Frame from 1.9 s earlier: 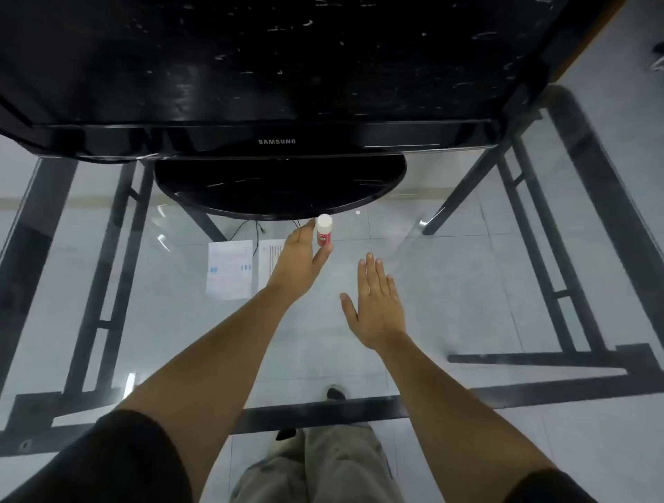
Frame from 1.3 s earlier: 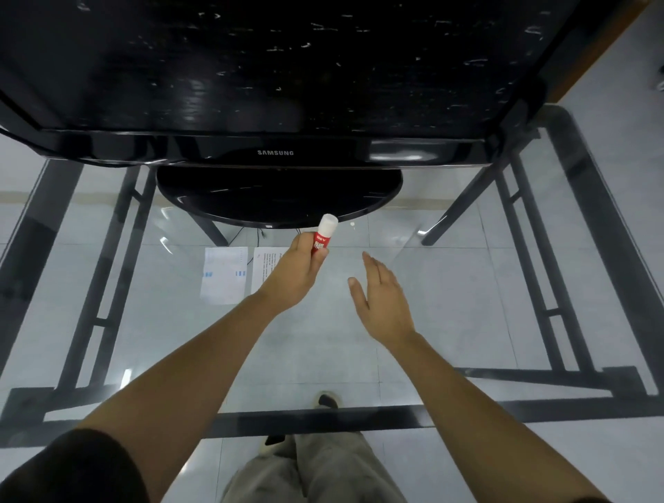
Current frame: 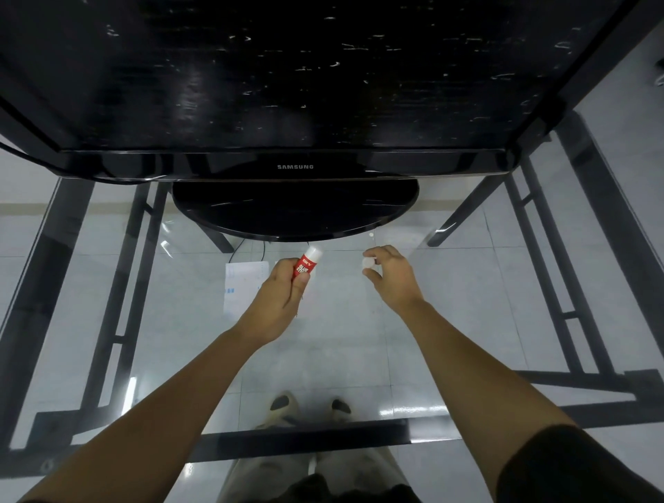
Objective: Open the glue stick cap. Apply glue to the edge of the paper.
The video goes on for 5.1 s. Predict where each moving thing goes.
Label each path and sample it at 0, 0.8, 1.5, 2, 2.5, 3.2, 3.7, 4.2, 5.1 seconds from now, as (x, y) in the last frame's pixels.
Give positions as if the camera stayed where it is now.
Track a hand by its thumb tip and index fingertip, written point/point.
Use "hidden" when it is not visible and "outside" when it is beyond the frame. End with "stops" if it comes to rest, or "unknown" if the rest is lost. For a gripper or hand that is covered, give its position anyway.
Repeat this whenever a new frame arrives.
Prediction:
red and white glue stick: (305, 264) (308, 238) (314, 246) (303, 248) (294, 245) (296, 247) (291, 244) (257, 251) (241, 301)
left hand: (306, 272)/(306, 267) (299, 256)/(271, 235) (283, 255)/(304, 266) (279, 270)/(280, 254) (279, 273)/(271, 254) (262, 262)/(281, 258) (268, 275)/(264, 246) (240, 271)/(248, 255) (231, 303)/(234, 292)
right hand: (368, 270)/(366, 254) (327, 239)/(321, 237) (319, 230)/(313, 236) (309, 232)/(303, 246) (303, 227)/(295, 235) (303, 234)/(297, 235) (296, 234)/(291, 232) (304, 269)/(318, 249) (301, 310)/(312, 290)

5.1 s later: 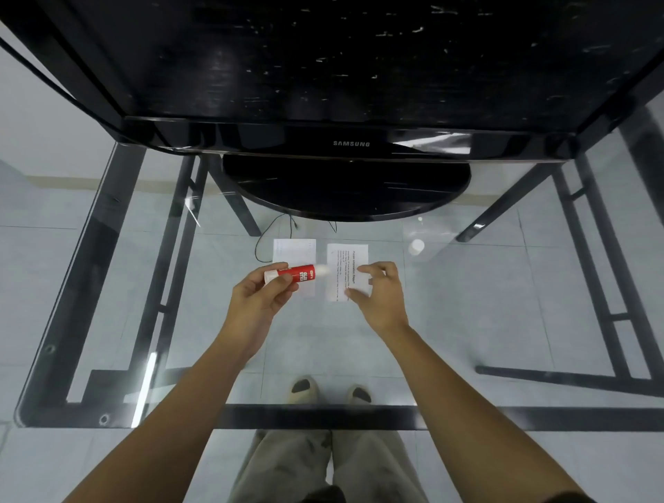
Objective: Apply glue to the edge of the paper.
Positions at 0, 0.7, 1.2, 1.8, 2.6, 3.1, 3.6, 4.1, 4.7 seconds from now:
red and white glue stick: (297, 274) (308, 263) (330, 279) (332, 243) (337, 232) (341, 262) (341, 280) (338, 241) (337, 235)
left hand: (287, 276)/(290, 265) (317, 268)/(316, 258) (340, 288)/(335, 274) (340, 257)/(334, 245) (344, 246)/(339, 234) (346, 276)/(341, 265) (347, 296)/(345, 282) (347, 260)/(340, 248) (347, 254)/(340, 244)
right hand: (348, 289)/(359, 270) (356, 288)/(355, 258) (354, 287)/(355, 257) stops

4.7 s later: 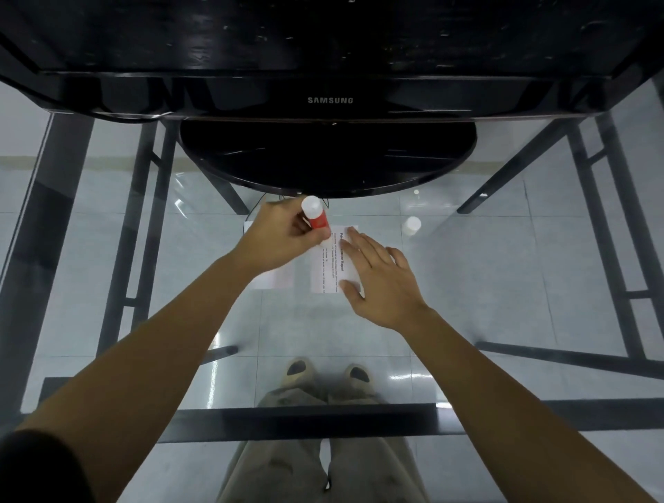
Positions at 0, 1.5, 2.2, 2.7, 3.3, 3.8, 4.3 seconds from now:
red and white glue stick: (316, 216) (338, 207) (333, 230) (331, 262) (339, 250) (340, 251) (299, 248)
left hand: (328, 237)/(320, 226) (348, 219)/(339, 208) (342, 245)/(335, 230) (339, 280)/(338, 263) (349, 267)/(344, 251) (348, 263)/(342, 250) (312, 251)/(297, 247)
right hand: (342, 279)/(346, 237) (338, 279)/(359, 225) (338, 279)/(352, 230) (356, 279)/(353, 232) stops

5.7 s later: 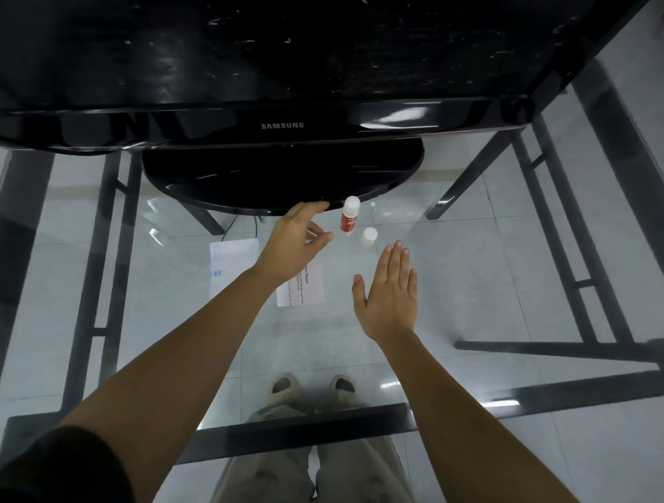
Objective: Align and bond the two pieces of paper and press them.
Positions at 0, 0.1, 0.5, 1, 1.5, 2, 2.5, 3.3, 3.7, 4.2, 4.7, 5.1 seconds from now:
paper slip with black text: (302, 278) (302, 278) (302, 278) (302, 278) (297, 270) (330, 266) (338, 266) (299, 266) (291, 262) (291, 273) stops
paper slip with blue marks: (233, 265) (233, 265) (233, 265) (233, 265) (233, 265) (254, 276) (289, 274) (289, 288) (289, 288) (289, 288) hidden hidden
left hand: (330, 235)/(325, 204) (302, 243)/(299, 217) (227, 290)/(217, 268) (239, 289)/(223, 268) (240, 292)/(225, 267) (259, 293)/(244, 268) (294, 291)/(279, 265) (298, 245)/(298, 260) (271, 266)/(274, 275) (269, 265)/(269, 261) (265, 262)/(263, 248) (266, 262)/(263, 246)
right hand: (359, 274)/(390, 245) (358, 275)/(388, 246) (304, 292)/(336, 268) (295, 294)/(320, 271) (294, 291)/(321, 265) (332, 287)/(342, 273) (345, 288)/(343, 287) (313, 285)/(315, 269) (318, 272)/(325, 258) (310, 270)/(307, 256) stops

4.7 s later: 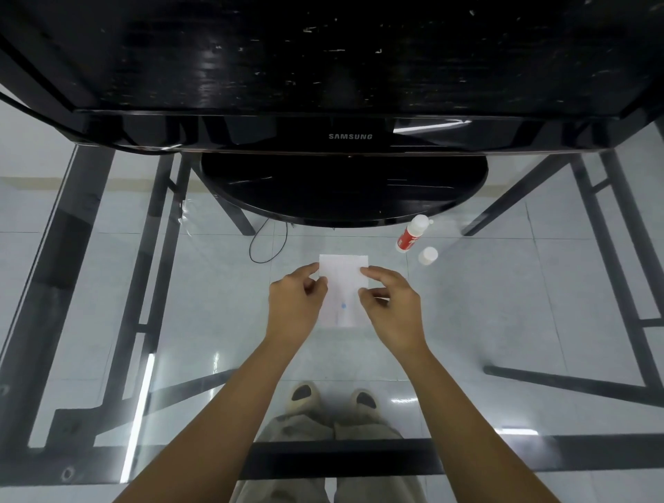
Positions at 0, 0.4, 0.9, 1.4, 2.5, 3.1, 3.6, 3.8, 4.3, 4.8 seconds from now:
left hand: (319, 274)/(317, 259) (320, 274)/(317, 258) (319, 271)/(317, 256) (319, 271)/(317, 256) (325, 278)/(319, 270) (328, 277)/(318, 259) (318, 306)/(310, 277) (311, 333)/(307, 299) (335, 354)/(323, 324) (339, 335)/(327, 315)
right hand: (362, 289)/(362, 270) (362, 289)/(363, 269) (362, 287)/(364, 265) (361, 286)/(364, 264) (359, 287)/(364, 264) (355, 293)/(357, 257) (347, 301)/(356, 259) (352, 297)/(357, 258) stops

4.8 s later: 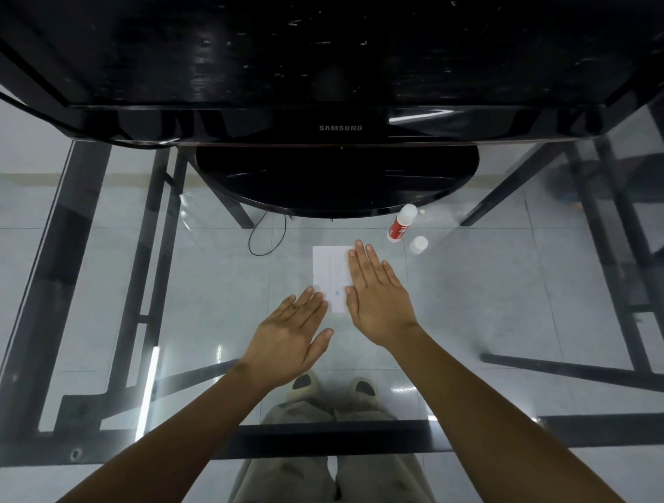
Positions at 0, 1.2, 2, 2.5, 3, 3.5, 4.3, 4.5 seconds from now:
left hand: (332, 322)/(321, 304) (322, 277)/(315, 243) (323, 295)/(314, 262) (322, 297)/(314, 262) (322, 296)/(315, 262) (329, 289)/(324, 252) (327, 281)/(317, 248) (321, 275)/(317, 247)
right hand: (347, 283)/(354, 247) (346, 284)/(354, 248) (352, 308)/(358, 270) (335, 295)/(336, 258) (353, 283)/(358, 248) stops

